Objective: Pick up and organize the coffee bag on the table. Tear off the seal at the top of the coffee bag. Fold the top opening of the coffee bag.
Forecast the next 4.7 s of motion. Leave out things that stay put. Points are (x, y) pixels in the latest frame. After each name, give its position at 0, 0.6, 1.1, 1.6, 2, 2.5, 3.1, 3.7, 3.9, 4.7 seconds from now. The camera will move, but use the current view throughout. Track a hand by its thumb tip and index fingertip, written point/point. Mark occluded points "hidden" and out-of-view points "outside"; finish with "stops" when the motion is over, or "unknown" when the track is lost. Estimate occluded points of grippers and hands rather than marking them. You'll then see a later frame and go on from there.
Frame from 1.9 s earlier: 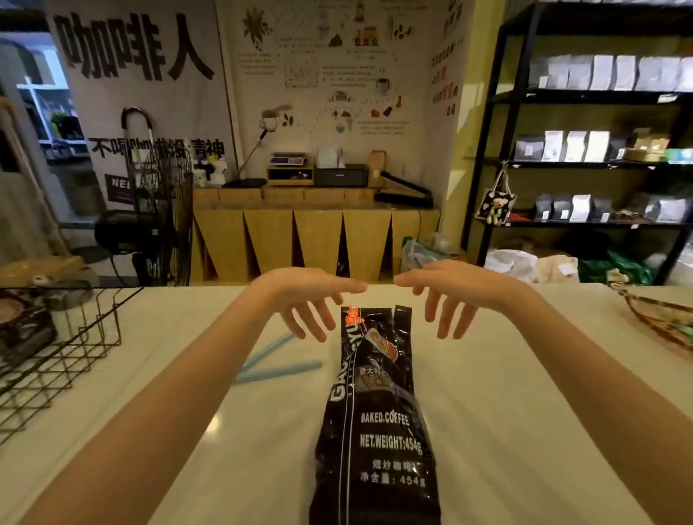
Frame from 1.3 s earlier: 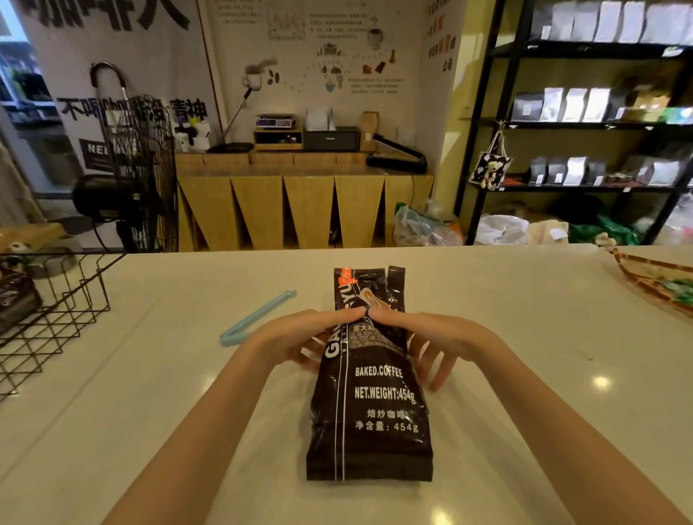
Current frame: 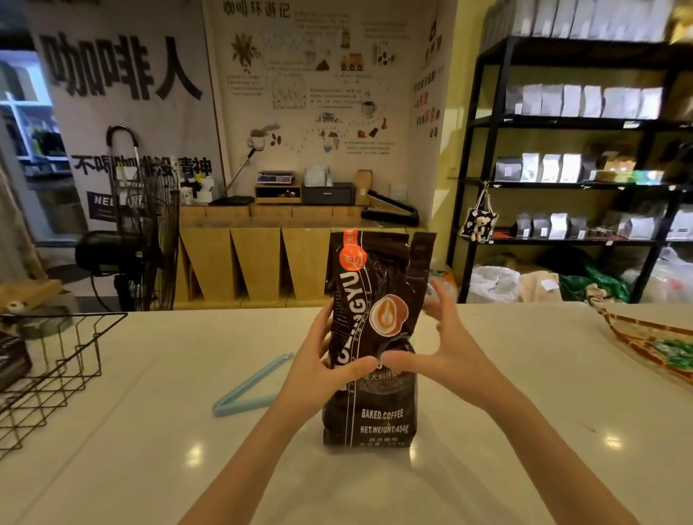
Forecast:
left hand: (380, 360)/(343, 294) (381, 357)/(344, 291) (358, 337)/(364, 331) (366, 338)/(359, 322) (367, 334)/(365, 323) (359, 329)/(360, 324) (364, 323)/(359, 324) (367, 302)/(349, 280) (393, 297)/(376, 271) (398, 253)/(348, 212)
right hand: (378, 361)/(418, 277) (340, 281)/(324, 271) (330, 278)/(331, 274) (344, 267)/(350, 264) (348, 263)/(355, 259) (327, 259)/(336, 250) (332, 217)/(345, 250) (421, 299)/(451, 272) (384, 360)/(399, 317) (374, 375)/(391, 326)

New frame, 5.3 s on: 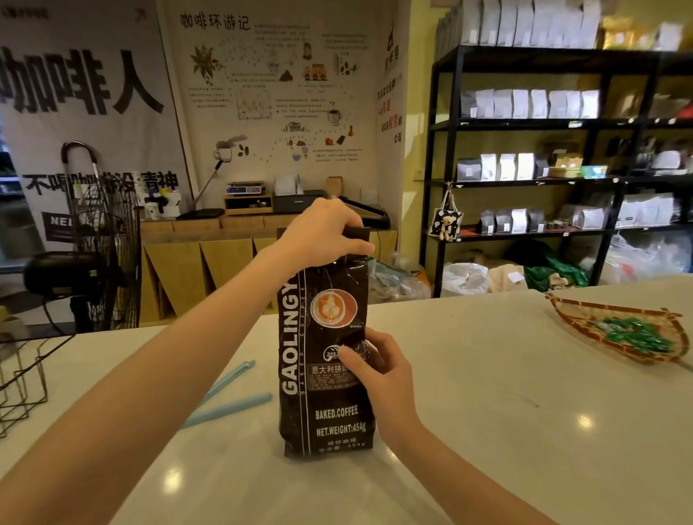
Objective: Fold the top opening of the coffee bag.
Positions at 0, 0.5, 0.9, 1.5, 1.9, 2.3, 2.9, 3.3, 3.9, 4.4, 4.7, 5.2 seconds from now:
left hand: (375, 244)/(363, 243) (344, 223)/(334, 229) (367, 230)/(353, 237) (382, 234)/(365, 242) (377, 249)/(365, 254) (378, 251)/(364, 254) (377, 248)/(356, 251) (383, 249)/(362, 255) (341, 254)/(295, 183) (328, 338)/(314, 316) (327, 332)/(315, 310) (311, 294)/(314, 296)
right hand: (338, 355)/(350, 336) (340, 343)/(339, 323) (335, 349)/(341, 327) (342, 349)/(333, 324) (344, 357)/(337, 332) (345, 362)/(336, 336) (339, 353)/(339, 336) (345, 366)/(349, 332) (333, 349)/(330, 321) (324, 333)/(322, 315) (321, 332)/(324, 313) (322, 310)/(323, 298)

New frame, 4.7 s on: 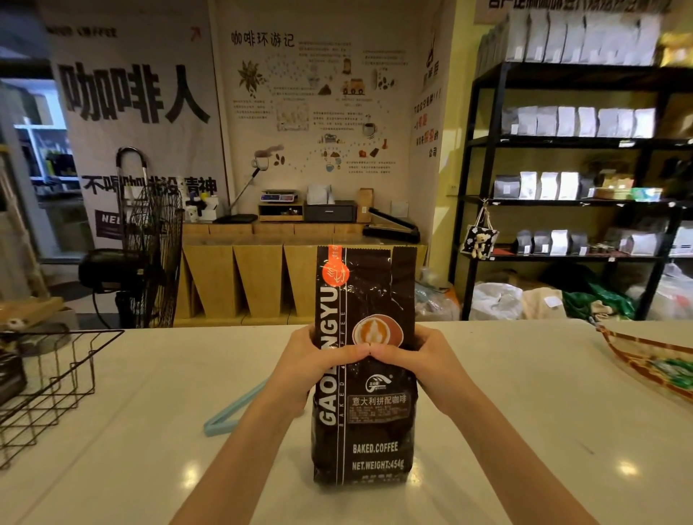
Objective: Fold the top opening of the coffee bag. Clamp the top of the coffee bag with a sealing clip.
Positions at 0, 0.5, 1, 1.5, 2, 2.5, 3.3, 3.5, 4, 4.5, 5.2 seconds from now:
dark brown coffee bag: (365, 368) (365, 369) (368, 370) (370, 373) (370, 391) (368, 396) stops
light blue sealing clip: (233, 413) (233, 413) (233, 413) (233, 413) (233, 413) (233, 413) (233, 413) (233, 413) (233, 413) (252, 406) (308, 320)
left hand: (372, 354)/(359, 329) (359, 313)/(359, 314) (338, 287)/(359, 294) (333, 289)/(323, 250) (348, 310)/(357, 291) (348, 312)/(351, 313) (348, 315)/(356, 313) (349, 315)/(357, 312) (298, 358)/(299, 355) (230, 429)/(232, 419) (277, 324)/(284, 314)
right hand: (366, 354)/(369, 333) (368, 331)/(368, 318) (387, 308)/(377, 309) (406, 288)/(410, 256) (391, 330)/(388, 291) (390, 316)/(387, 305) (393, 312)/(386, 308) (389, 309)/(383, 311) (388, 306)/(383, 307) (389, 306)/(384, 307) (390, 307)/(388, 310)

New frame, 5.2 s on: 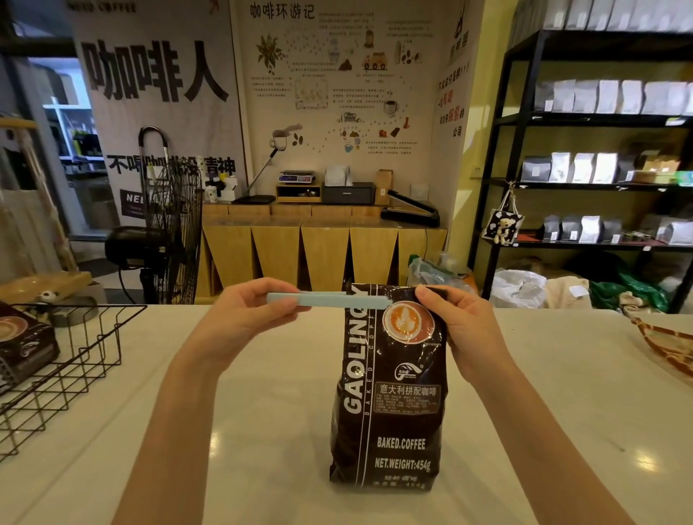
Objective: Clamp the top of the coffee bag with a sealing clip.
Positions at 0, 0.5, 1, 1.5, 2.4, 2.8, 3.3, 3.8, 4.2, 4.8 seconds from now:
dark brown coffee bag: (390, 382) (392, 385) (394, 387) (391, 389) (390, 391) (393, 395) (394, 396) (393, 401) (392, 401) (387, 399)
light blue sealing clip: (329, 301) (413, 302) (434, 299) (427, 303) (465, 296) (481, 302) (490, 306) (497, 318) (493, 327) (432, 326)
left hand: (297, 304)/(304, 294) (371, 304)/(373, 283) (374, 305)/(379, 289) (369, 308)/(371, 289) (437, 306)/(441, 285) (443, 310)/(442, 288) (446, 309)/(442, 293) (444, 313)/(442, 296) (440, 310)/(435, 291) (390, 392)/(363, 347)
right hand: (414, 290)/(412, 293) (420, 290)/(416, 294) (443, 274)/(403, 272) (430, 311)/(425, 290) (434, 308)/(430, 305) (444, 314)/(427, 307) (444, 313)/(444, 294) (449, 315)/(437, 303) (445, 314)/(439, 297) (443, 313)/(429, 300)

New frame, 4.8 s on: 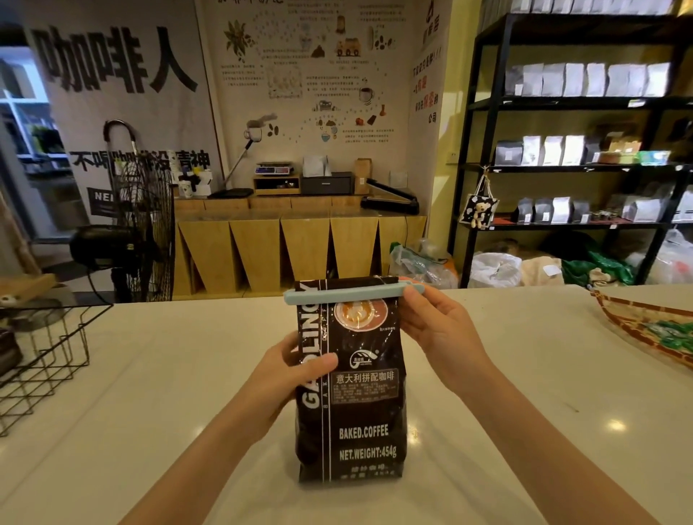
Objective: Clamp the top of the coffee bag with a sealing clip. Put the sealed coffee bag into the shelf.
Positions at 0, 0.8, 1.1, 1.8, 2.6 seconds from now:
dark brown coffee bag: (351, 377) (181, 321) outside outside outside
light blue sealing clip: (353, 293) (170, 220) outside outside outside
left hand: (349, 368)/(330, 329) (150, 317)/(152, 286) outside outside outside
right hand: (403, 291)/(391, 280) (216, 312)/(215, 298) outside outside outside

